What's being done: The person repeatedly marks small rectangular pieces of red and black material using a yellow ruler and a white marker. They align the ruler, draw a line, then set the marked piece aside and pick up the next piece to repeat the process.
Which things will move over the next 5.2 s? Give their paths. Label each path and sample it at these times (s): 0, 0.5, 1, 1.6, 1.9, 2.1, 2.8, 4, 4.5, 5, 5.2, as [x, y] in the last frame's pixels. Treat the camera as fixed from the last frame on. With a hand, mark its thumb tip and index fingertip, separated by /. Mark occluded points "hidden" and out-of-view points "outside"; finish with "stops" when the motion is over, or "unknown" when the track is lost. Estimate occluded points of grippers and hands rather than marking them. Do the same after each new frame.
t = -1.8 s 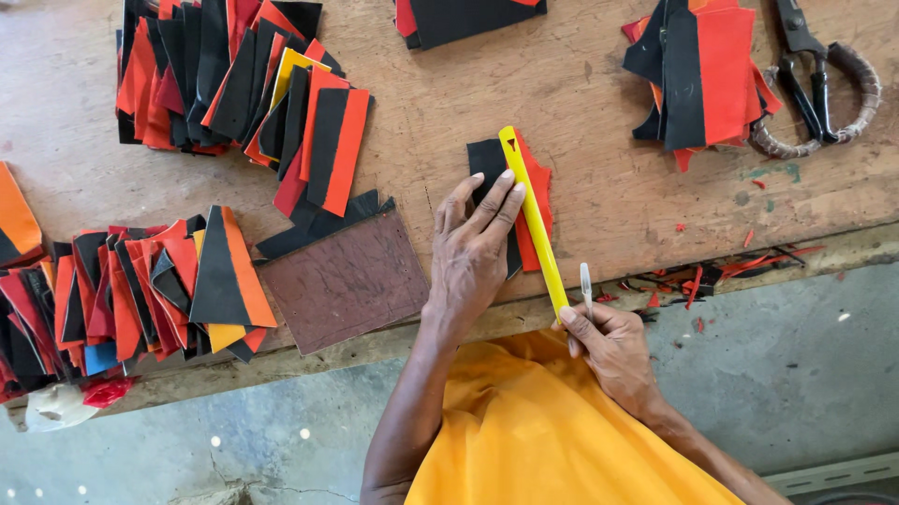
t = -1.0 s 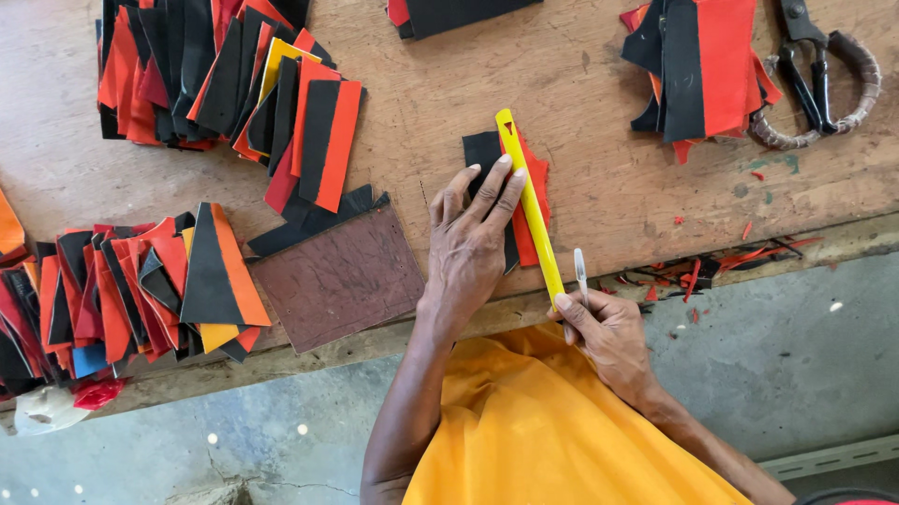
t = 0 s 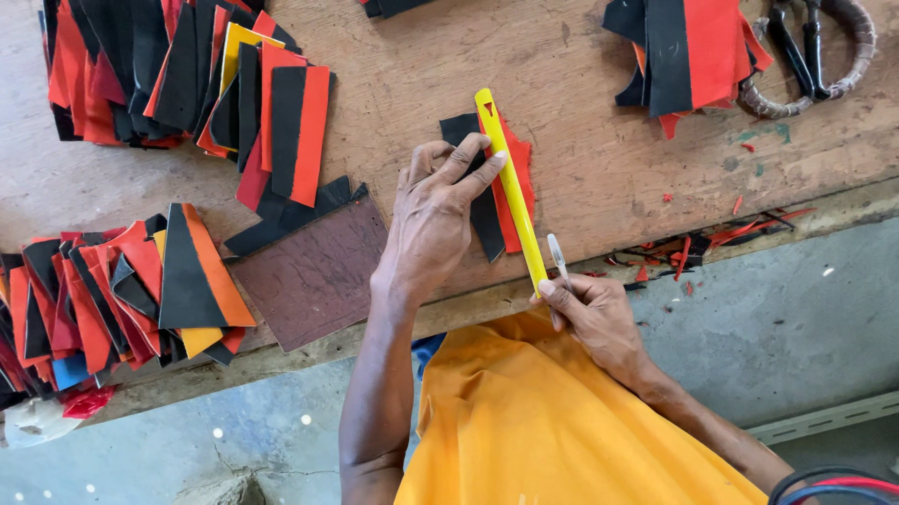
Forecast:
white marker pen: [559, 264] [554, 260] [666, 192] [575, 121] [561, 145] [563, 161] [559, 149] [598, 167] [552, 96] [588, 46] [582, 261]
left hand: [466, 200]/[501, 155] [520, 218]/[497, 154] [520, 224]/[500, 149] [518, 222]/[497, 145] [516, 223]/[495, 143] [515, 221]/[496, 142] [519, 218]/[495, 140] [519, 218]/[492, 141] [516, 220]/[490, 142] [517, 226]/[492, 144] [522, 225]/[496, 142]
right hand: [546, 287]/[536, 303] [543, 285]/[534, 301] [616, 185]/[607, 176] [527, 119]/[523, 110] [516, 131]/[517, 123] [520, 145]/[521, 135] [514, 134]/[514, 124] [548, 188]/[556, 185] [520, 141]/[529, 139] [567, 104]/[566, 120] [576, 274]/[598, 277]

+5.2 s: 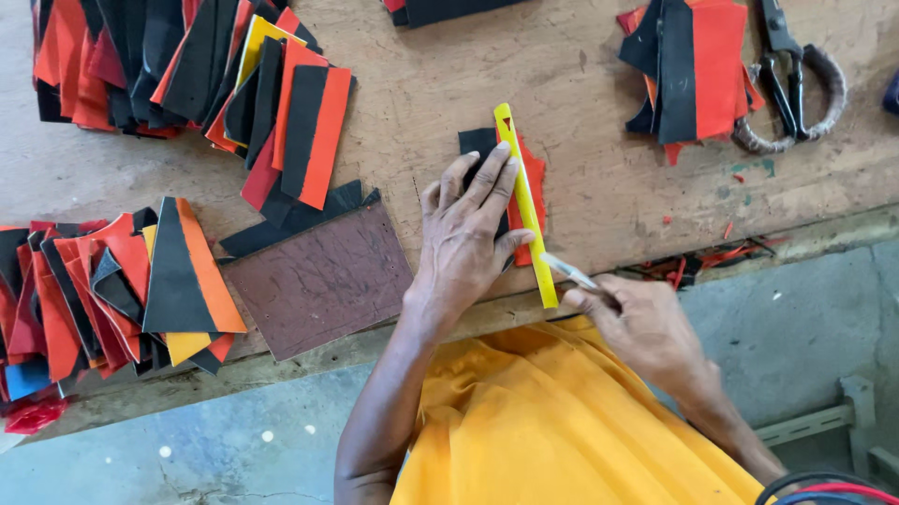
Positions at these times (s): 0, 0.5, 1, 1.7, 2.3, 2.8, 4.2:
yellow ruler: [525, 206] [611, 89] [606, 95] [629, 130] [522, 242] [556, 224] [558, 225]
white marker pen: [580, 279] [619, 190] [643, 171] [658, 220] [568, 308] [582, 296] [574, 298]
red and black leather piece: [508, 196] [505, 193] [508, 172] stops
left hand: [529, 242]/[511, 161] [492, 155]/[467, 126] [455, 148]/[434, 153] [456, 146]/[432, 147] [486, 157]/[474, 146] [557, 214]/[558, 157] [567, 217]/[564, 171]
right hand: [576, 292]/[594, 296] [605, 217]/[608, 225] [622, 205]/[613, 213] [632, 249]/[625, 258] [564, 332]/[563, 337] [570, 321]/[564, 326] [565, 323]/[558, 331]

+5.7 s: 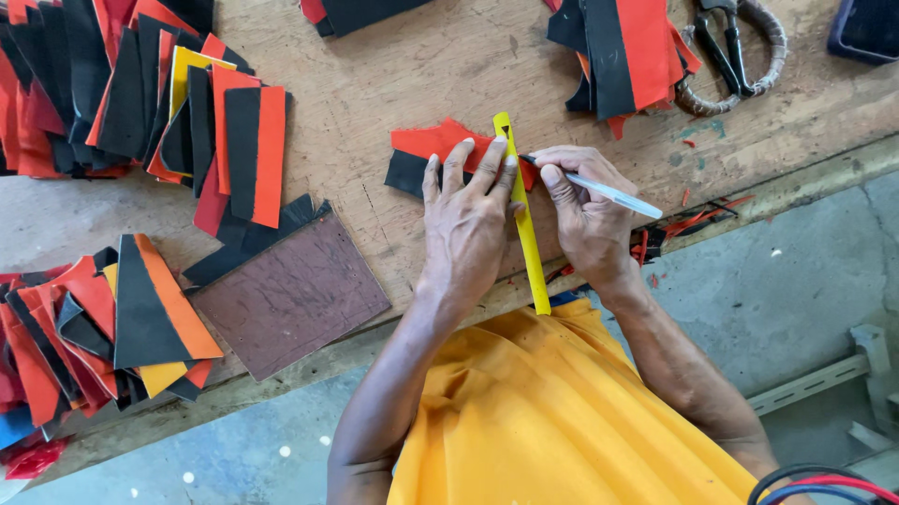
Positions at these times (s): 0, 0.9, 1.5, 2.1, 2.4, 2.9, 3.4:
yellow ruler: [523, 213] [583, 148] [616, 91] [619, 91] [626, 88] [625, 83] [606, 149]
white marker pen: [591, 185] [635, 213] [662, 162] [662, 156] [659, 156] [662, 158] [653, 217]
red and black leather piece: [462, 164] [462, 164] [462, 164] [472, 165] [497, 188] [473, 206] [475, 204]
left hand: [515, 202]/[511, 154] [466, 184]/[458, 138] [397, 201]/[373, 179] [449, 199]/[388, 174] [458, 171]/[451, 135] [448, 151]/[456, 106] [503, 239]/[451, 155]
right hand: [544, 164]/[541, 160] [600, 241]/[598, 248] [628, 189]/[627, 198] [622, 185]/[625, 194] [622, 186]/[625, 195] [624, 183]/[627, 190] [618, 248]/[615, 251]

